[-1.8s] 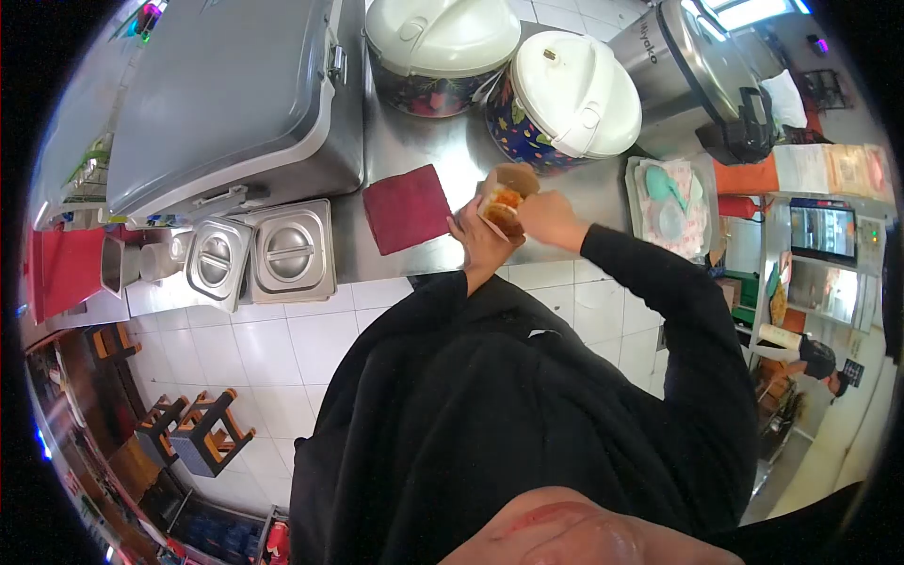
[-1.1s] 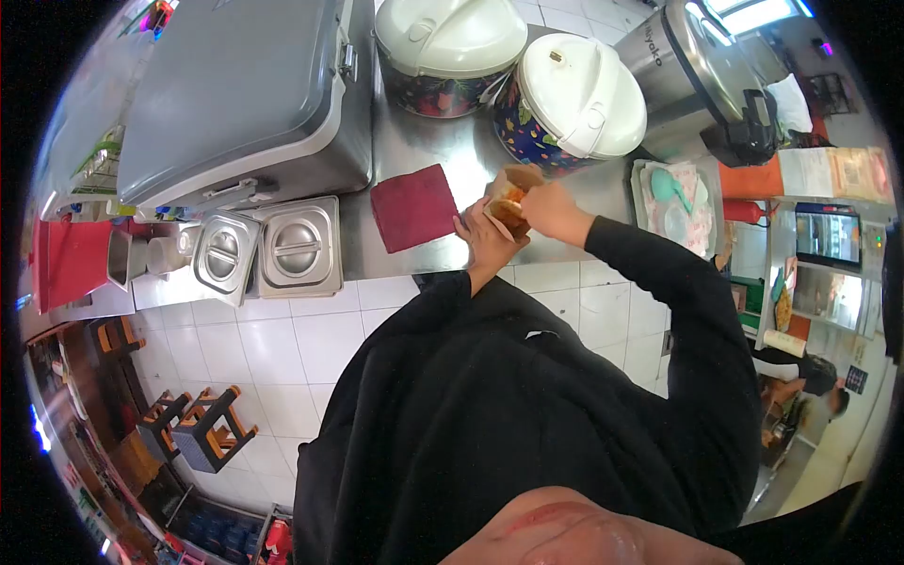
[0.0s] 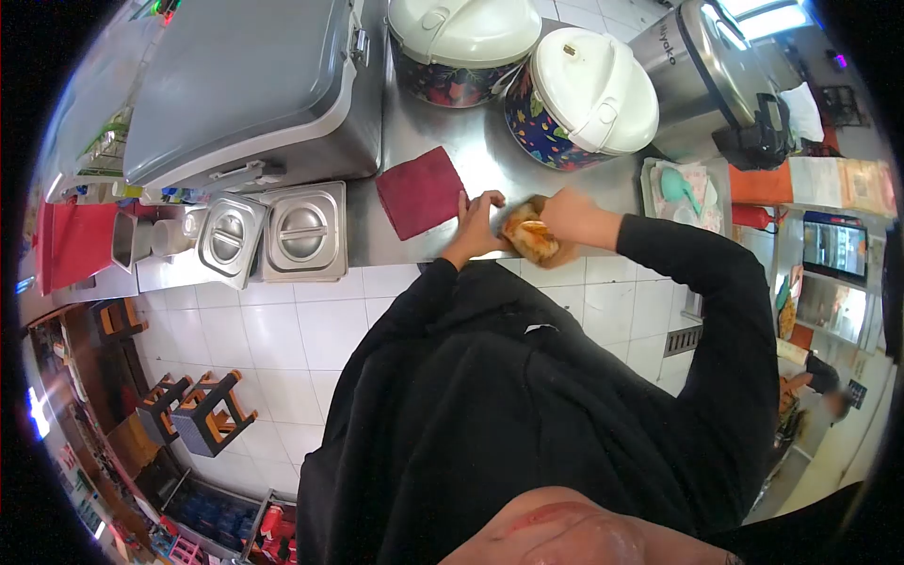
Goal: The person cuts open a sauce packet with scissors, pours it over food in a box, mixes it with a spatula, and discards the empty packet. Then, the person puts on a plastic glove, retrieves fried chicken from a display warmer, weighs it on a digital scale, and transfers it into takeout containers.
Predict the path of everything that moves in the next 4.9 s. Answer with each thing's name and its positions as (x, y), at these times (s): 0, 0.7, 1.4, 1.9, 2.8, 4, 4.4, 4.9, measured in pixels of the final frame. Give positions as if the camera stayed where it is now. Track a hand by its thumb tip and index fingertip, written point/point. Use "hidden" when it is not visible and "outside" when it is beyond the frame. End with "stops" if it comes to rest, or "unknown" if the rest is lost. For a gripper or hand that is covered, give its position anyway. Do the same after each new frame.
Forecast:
brown paper box of orange sauced rice: (534, 233) (526, 208) (529, 212) (528, 211) (532, 214) (528, 212) (534, 207) (538, 207)
white plastic spatula: (534, 227) (527, 196) (542, 215) (537, 205) (540, 206) (535, 209) (543, 207) (569, 200)
left hand: (508, 240)/(500, 190) (537, 238)/(494, 179) (521, 235)/(514, 180) (528, 233)/(512, 184) (532, 234)/(511, 185) (533, 230)/(508, 190) (532, 228)/(509, 188) (414, 212)/(403, 197)
right hand: (555, 220)/(559, 220) (547, 199)/(551, 201) (571, 230)/(575, 233) (559, 217)/(562, 219) (567, 214)/(571, 215) (554, 220)/(557, 218) (568, 208)/(568, 212) (594, 215)/(607, 215)

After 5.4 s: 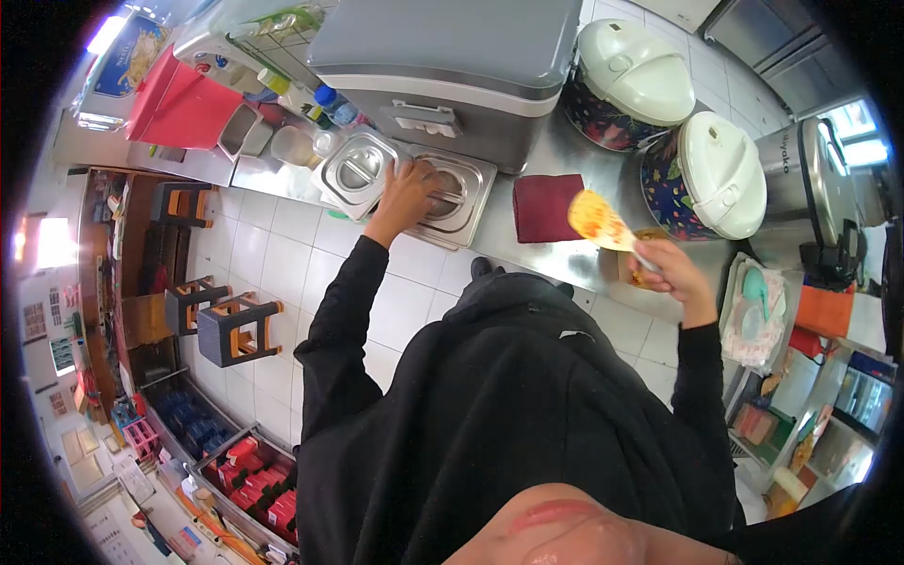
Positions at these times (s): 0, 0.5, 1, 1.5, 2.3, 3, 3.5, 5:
brown paper box of orange sauced rice: (638, 263) (638, 263) (638, 263) (648, 258) (456, 392) (335, 521) (307, 549) (244, 539)
white plastic spatula: (607, 229) (474, 192) (488, 189) (488, 189) hidden hidden hidden hidden
steel food pan lid: (446, 195) (427, 183) (440, 193) (427, 193) (427, 193) hidden hidden hidden
left hand: (431, 193)/(439, 183) (414, 188)/(422, 175) (422, 194)/(431, 182) (610, 283)/(606, 242) (485, 409)/(429, 414) (348, 526)/(341, 539) (309, 547)/(311, 560) (278, 559)/(281, 558)
right hand: (639, 239)/(636, 265) (493, 207)/(487, 195) (536, 198)/(538, 175) (678, 258)/(674, 245) (451, 382)/(436, 373) (381, 454)/(376, 443) (293, 556)/(301, 551) outside/(280, 563)

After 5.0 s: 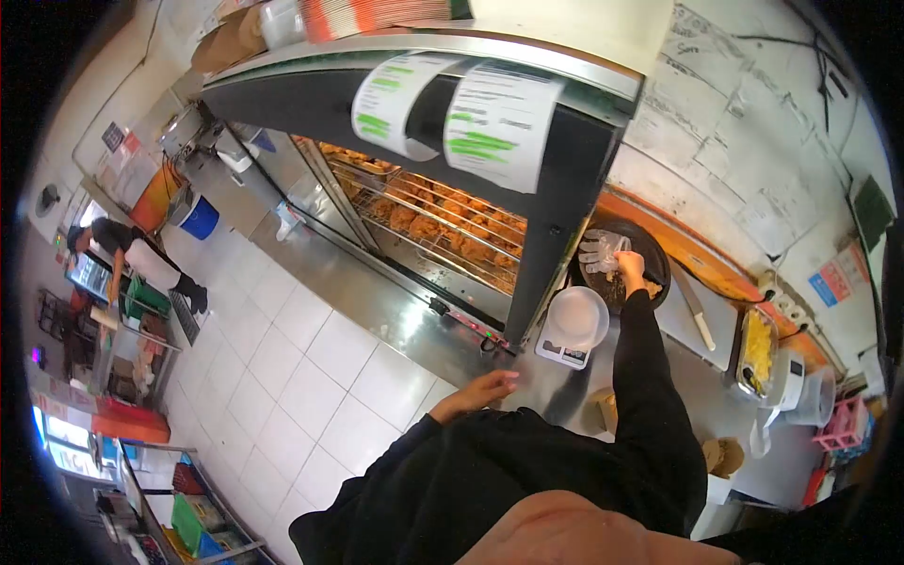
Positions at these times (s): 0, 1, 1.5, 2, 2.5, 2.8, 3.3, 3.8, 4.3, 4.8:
left hand: (511, 385)/(518, 374) (560, 376)/(567, 367) (549, 398)/(560, 382) (571, 356)/(602, 365) (709, 427)/(720, 418) (729, 438)/(739, 416) (697, 408)/(723, 382) (637, 322)/(688, 292) (577, 316)/(653, 293) (592, 357)/(657, 340)
right hand: (611, 250)/(615, 260) (586, 373)/(613, 372) (563, 385)/(563, 385) (579, 414)/(584, 413) (701, 486)/(707, 491) (712, 475)/(720, 480) (709, 433)/(716, 441) (662, 401)/(667, 397) (658, 415)/(663, 410) (697, 56)/(641, 23)

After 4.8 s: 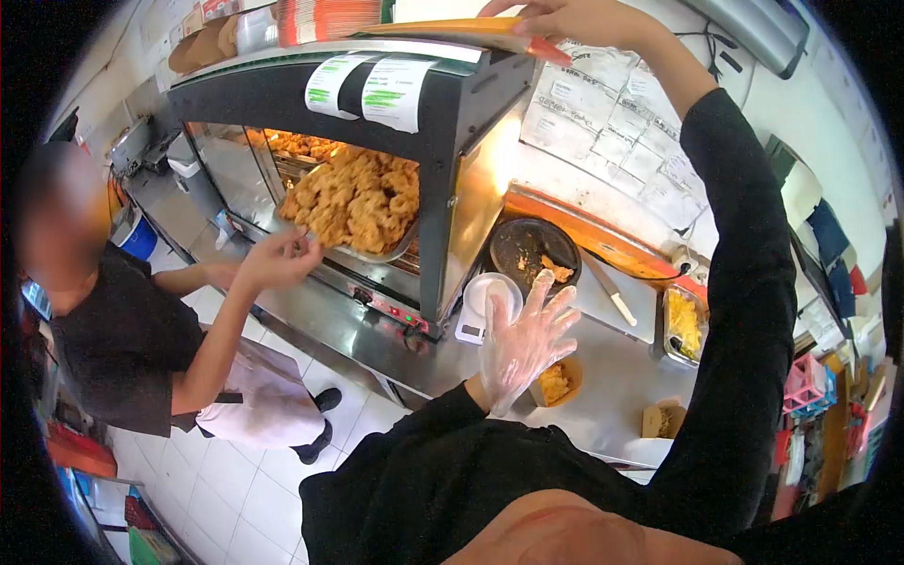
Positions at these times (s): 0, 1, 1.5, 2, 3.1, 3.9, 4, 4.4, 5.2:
brown paper box of orange sauced rice: (557, 381) (557, 381) (557, 381) (557, 381) (557, 381) (557, 381) (557, 381) (552, 374) (559, 343)
white and orange takeout box: (466, 34) (439, 25) (472, 30) (779, 303) (590, 398) stops
white and orange takeout box: (473, 25) (444, 15) (475, 28) (786, 297) (662, 402) (631, 413) stops
brown paper box of greenish food: (662, 421) (662, 421) (662, 421) (662, 421) (662, 421) (663, 413) (664, 395) (623, 337) (617, 333)
left hand: (491, 289)/(554, 278) (579, 114)/(584, 59) (460, 59)/(471, 41) (423, 100)/(483, 90) (587, 400)/(588, 362) (517, 381)/(509, 379) (499, 392)/(514, 404) (527, 374)/(550, 372) (294, 418)/(322, 416)
right hand: (526, 32)/(494, 22) (512, 7)/(499, 6) (532, 37)/(530, 27) (816, 294)/(821, 287) (681, 441)/(683, 433) (680, 411)/(676, 411) (681, 397)/(680, 392) (648, 338)/(640, 335) (411, 447)/(404, 441)

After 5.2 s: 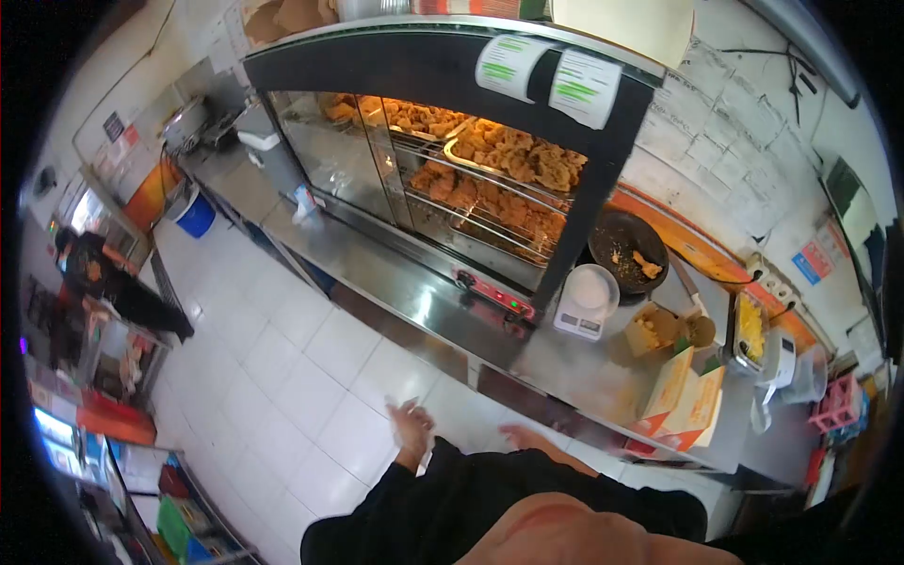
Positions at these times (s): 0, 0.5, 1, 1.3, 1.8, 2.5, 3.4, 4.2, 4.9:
left hand: (385, 401)/(414, 399) (257, 377)/(277, 362) outside/(276, 552) outside outside unknown
right hand: (512, 433)/(501, 427) (429, 418)/(431, 399) (251, 482)/(247, 484) (239, 529)/(240, 534) (162, 508)/(162, 511) unknown

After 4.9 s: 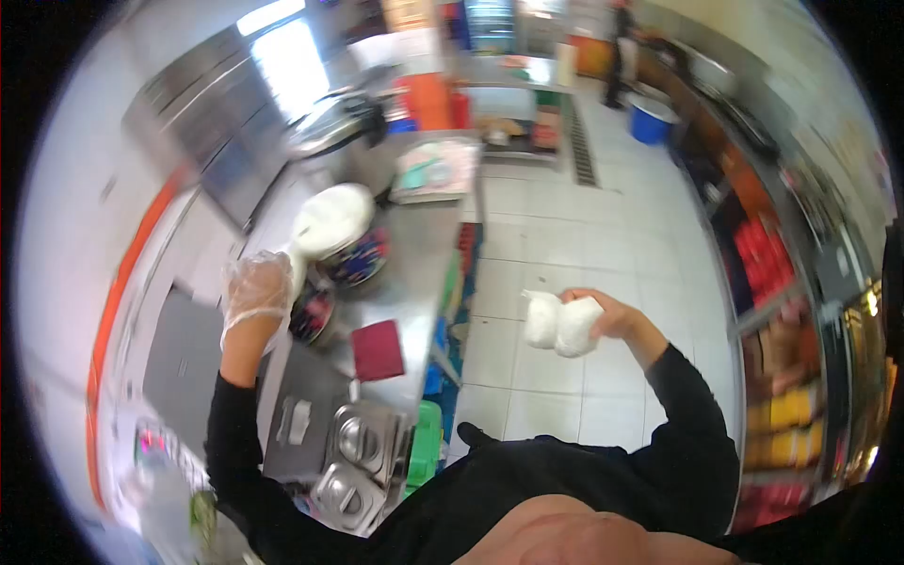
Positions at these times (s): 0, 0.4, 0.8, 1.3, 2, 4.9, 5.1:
white wrapped rice ball: (542, 319) (716, 476) (759, 498) (817, 492) hidden hidden hidden
white wrapped rice ball: (576, 326) (716, 497) (763, 515) (790, 547) hidden hidden hidden
left hand: (292, 277)/(287, 266) (710, 462)/(739, 433) (748, 506)/(747, 506) (820, 493)/(813, 500) unknown
right hand: (591, 333)/(563, 304) (717, 503)/(721, 482) (765, 515)/(765, 509) (795, 550)/(791, 547) unknown

